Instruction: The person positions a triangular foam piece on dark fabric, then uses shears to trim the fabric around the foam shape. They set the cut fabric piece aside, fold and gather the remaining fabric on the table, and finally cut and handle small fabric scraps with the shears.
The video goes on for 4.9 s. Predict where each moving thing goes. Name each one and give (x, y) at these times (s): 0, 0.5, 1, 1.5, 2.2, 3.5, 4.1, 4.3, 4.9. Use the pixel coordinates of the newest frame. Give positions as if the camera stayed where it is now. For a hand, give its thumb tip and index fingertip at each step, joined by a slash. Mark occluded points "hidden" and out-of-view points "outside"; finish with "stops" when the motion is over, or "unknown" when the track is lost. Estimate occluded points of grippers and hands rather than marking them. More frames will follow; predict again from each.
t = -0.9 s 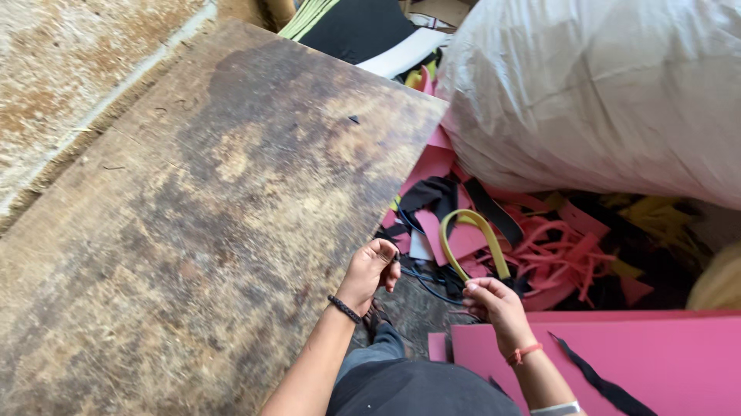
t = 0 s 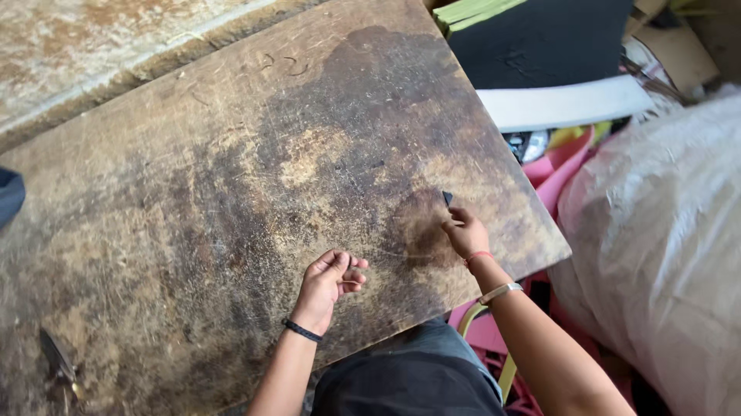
small dark triangular fabric scrap: (447, 198) (436, 195) (346, 272) (260, 344) hidden hidden outside outside outside
thin dark fabric sliver: hidden hidden hidden (204, 408) hidden hidden outside outside hidden
left hand: (342, 255)/(351, 265) (315, 301)/(321, 295) (279, 323)/(273, 312) (199, 410)/(188, 403) outside outside outside outside outside
right hand: (444, 223)/(451, 208) (436, 197)/(440, 194) (357, 266)/(354, 266) (271, 323)/(272, 326) outside outside outside outside outside

